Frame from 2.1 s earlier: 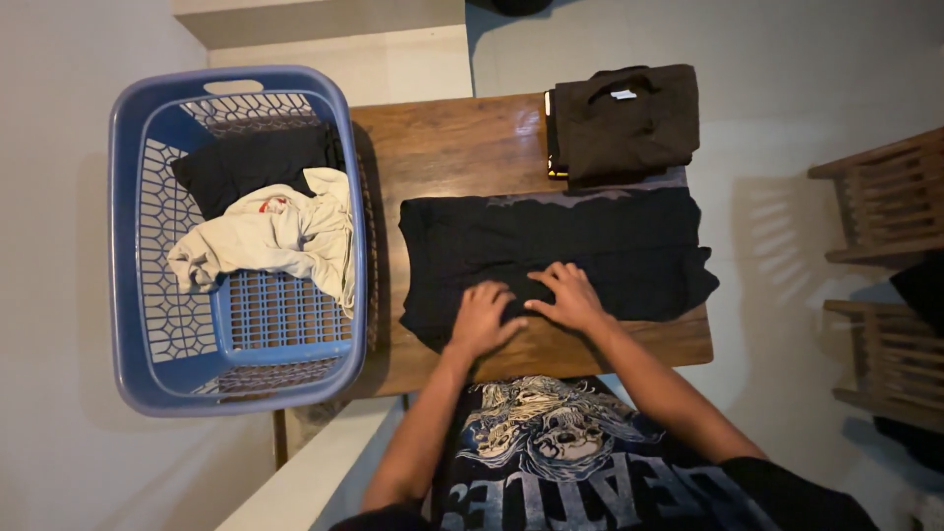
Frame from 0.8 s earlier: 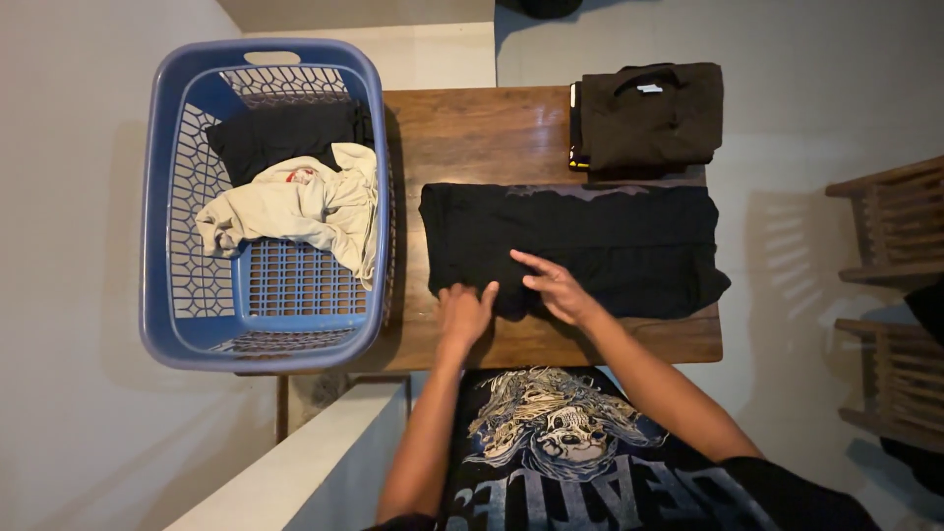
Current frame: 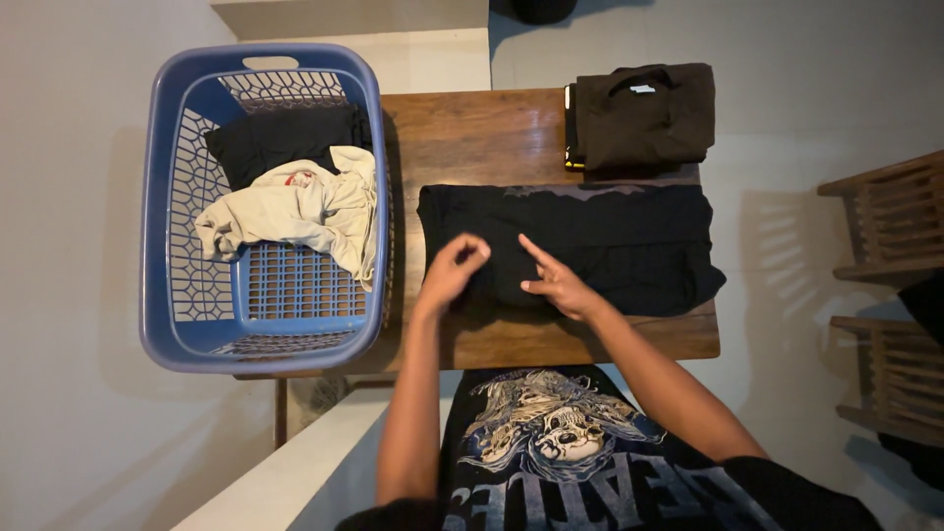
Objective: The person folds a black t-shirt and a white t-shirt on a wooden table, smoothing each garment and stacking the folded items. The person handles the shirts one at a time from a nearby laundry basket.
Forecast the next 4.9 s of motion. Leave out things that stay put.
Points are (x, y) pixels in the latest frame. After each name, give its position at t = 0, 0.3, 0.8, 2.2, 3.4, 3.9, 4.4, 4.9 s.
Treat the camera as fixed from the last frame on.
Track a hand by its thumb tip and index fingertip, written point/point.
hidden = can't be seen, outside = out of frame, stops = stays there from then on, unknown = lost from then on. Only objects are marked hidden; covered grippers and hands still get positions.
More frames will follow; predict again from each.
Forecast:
left hand: (491, 253)/(488, 249) (490, 286)/(465, 261) (460, 278)/(451, 254) (505, 202)/(497, 192) (466, 261)/(464, 252) (468, 245)/(460, 236) (479, 261)/(486, 229) (515, 289)/(517, 271)
right hand: (523, 288)/(524, 235) (525, 269)/(526, 215) (536, 272)/(555, 230) (532, 241)/(539, 222) (535, 272)/(562, 229) (554, 248)/(561, 236) (528, 317)/(529, 287) (593, 290)/(598, 281)

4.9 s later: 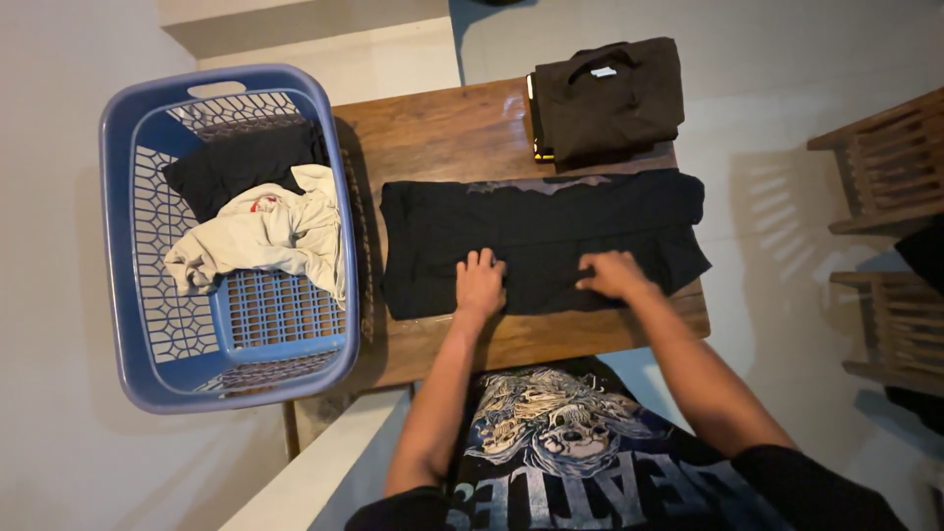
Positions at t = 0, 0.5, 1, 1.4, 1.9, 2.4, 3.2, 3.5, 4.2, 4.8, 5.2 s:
black t-shirt with purple-gray print: (541, 243) (542, 242) (539, 238) (529, 238) (526, 236) (526, 231) (549, 241) stops
left hand: (501, 291)/(501, 272) (508, 269)/(507, 266) (502, 269)/(514, 241) (479, 261)/(482, 249) (498, 248)/(498, 233) (502, 243)/(495, 224) (569, 280)/(561, 276) (479, 278)/(479, 261) (424, 248)/(419, 253) (455, 257)/(409, 250) (446, 263)/(435, 250)
right hand: (580, 283)/(584, 273) (606, 270)/(605, 252) (657, 255)/(658, 244) (651, 235)/(652, 230) (668, 218)/(673, 208) (675, 218)/(688, 202) (644, 275)/(648, 269) (601, 269)/(607, 254) (496, 240)/(496, 235) (473, 236)/(486, 210) (488, 225)/(484, 216)

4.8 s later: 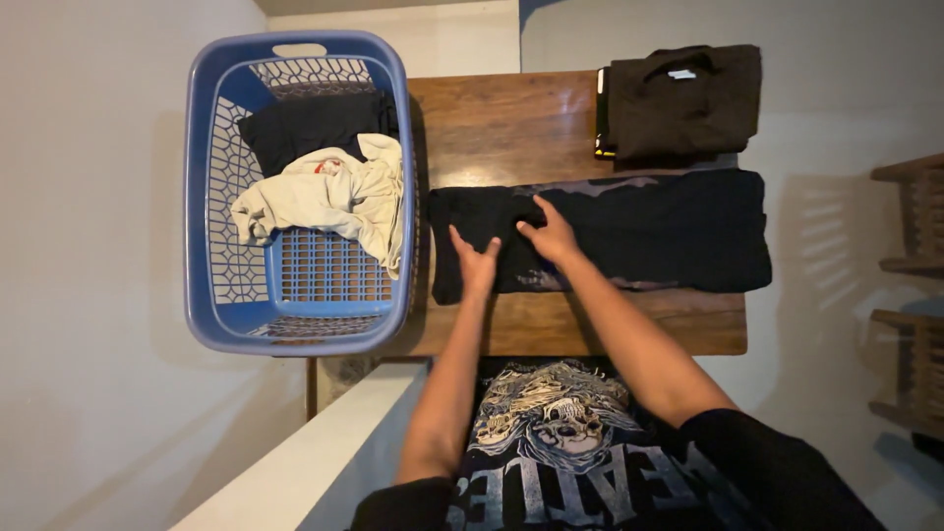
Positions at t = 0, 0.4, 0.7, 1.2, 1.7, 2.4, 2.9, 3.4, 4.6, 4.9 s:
black t-shirt with purple-gray print: (597, 235) (600, 236) (599, 236) (596, 233) (599, 234) (598, 232) (599, 227) (596, 228) (570, 237) (562, 237)
left hand: (497, 240)/(452, 227) (486, 244)/(476, 231) (489, 261)/(469, 244) (469, 238)/(446, 232) (460, 246)/(455, 215) (498, 295)/(496, 263) (523, 295)/(516, 260) (517, 280)/(510, 259) (646, 260)/(665, 223) (679, 249)/(701, 220)
right hand: (518, 221)/(533, 197) (536, 212)/(534, 203) (544, 221)/(551, 206) (539, 254)/(558, 222) (541, 214)/(534, 203) (555, 243)/(561, 222) (560, 240)/(569, 227) (628, 247)/(644, 220) (687, 252)/(711, 227) (699, 252)/(730, 229)

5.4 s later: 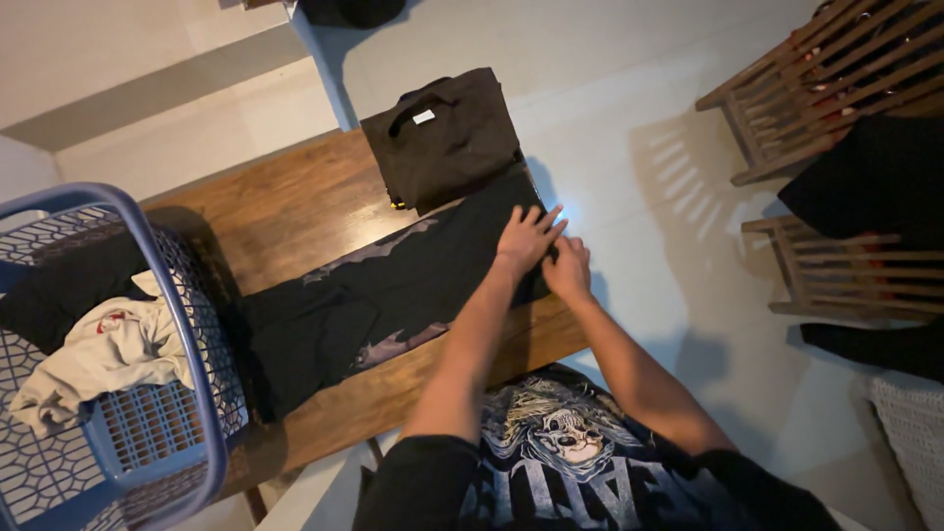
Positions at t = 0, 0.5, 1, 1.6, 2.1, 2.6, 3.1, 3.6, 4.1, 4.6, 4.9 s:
black t-shirt with purple-gray print: (404, 286) (422, 289) (422, 291) (361, 300) (368, 303) (375, 298) (410, 285) (387, 296) (394, 267) (388, 270) (389, 276)
left hand: (547, 250)/(564, 225) (563, 203)/(566, 204) (446, 219)/(465, 221) (339, 302)/(343, 276) (303, 317)/(305, 299) (328, 300)/(298, 297) (342, 275)/(305, 267) (340, 316)/(322, 301) (381, 327)/(382, 300) (347, 337)/(348, 317) (344, 356)/(347, 331)
right hand: (547, 258)/(555, 248) (580, 244)/(589, 239) (469, 268)/(476, 257) (355, 334)/(355, 324) (338, 361)/(331, 350) (427, 302)/(422, 274) (474, 280)/(474, 250) (452, 310)/(454, 275) (465, 304)/(453, 288) (481, 290)/(468, 282) (481, 305)/(483, 281)

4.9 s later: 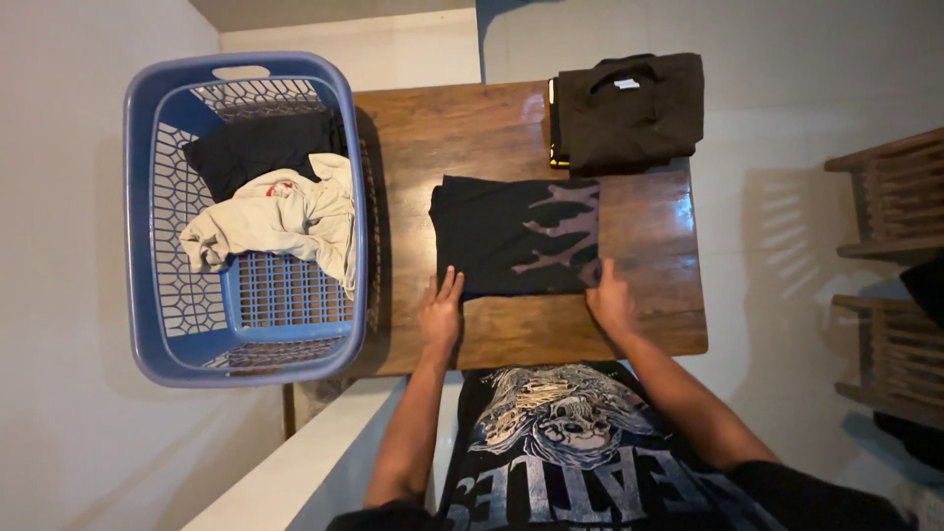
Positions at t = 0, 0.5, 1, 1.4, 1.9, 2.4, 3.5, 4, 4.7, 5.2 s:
black t-shirt with purple-gray print: (516, 236) (515, 247) (517, 249) (506, 253) (512, 244) (514, 249) (496, 252) (499, 258) (487, 255) (491, 256)
left hand: (452, 296)/(462, 274) (454, 307)/(455, 298) (453, 214)/(438, 219) (429, 225)/(420, 226) (500, 302)/(496, 288) (478, 305)/(478, 310) (512, 269)/(500, 232) (458, 238)/(460, 230) (508, 272)/(493, 235) (504, 272)/(483, 241)
right hand: (592, 290)/(602, 268) (590, 301)/(598, 281) (573, 228)/(595, 217) (576, 225)/(586, 224) (586, 227)/(594, 225) (579, 238)/(589, 234) (510, 251)/(514, 232) (473, 273)/(473, 250) (501, 287)/(506, 244) (507, 268)/(534, 230)

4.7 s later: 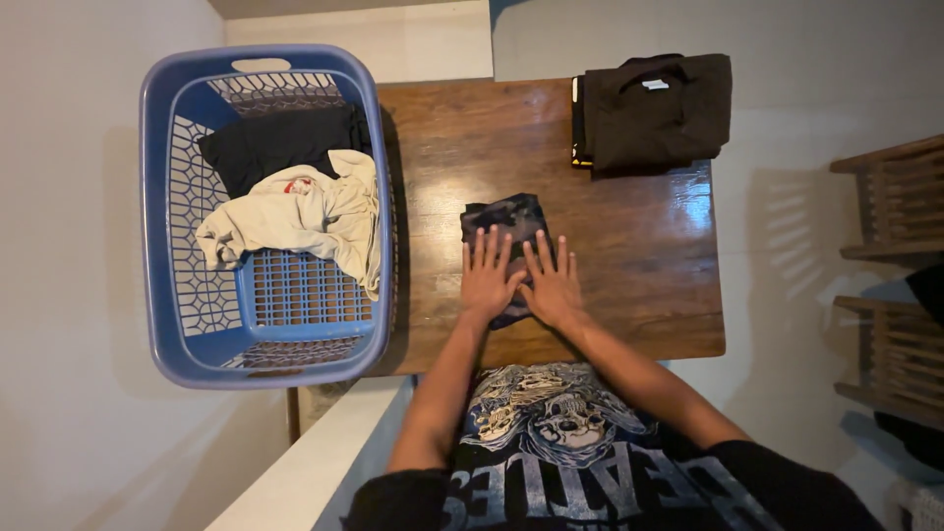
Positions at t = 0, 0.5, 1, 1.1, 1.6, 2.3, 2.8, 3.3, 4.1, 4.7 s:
black t-shirt with purple-gray print: (506, 255) (509, 256) (510, 219) (540, 224) (524, 256) (518, 253) (515, 254) (524, 253) (650, 105) (644, 107)
left hand: (527, 273)/(512, 235) (523, 273)/(501, 241) (435, 209)/(463, 201) (440, 209)/(459, 203) (479, 247)/(467, 245) (514, 266)/(511, 240) (469, 266)/(467, 241) (495, 257)/(483, 261) (608, 127)/(582, 103) (636, 147)/(625, 105)
right hand: (520, 288)/(525, 244) (524, 269)/(552, 231) (536, 265)/(528, 238) (539, 259)/(526, 246) (563, 268)/(577, 249) (555, 264)/(577, 258) (561, 262)/(578, 266) (564, 255)/(570, 251) (706, 120)/(719, 102) (662, 139)/(675, 111)

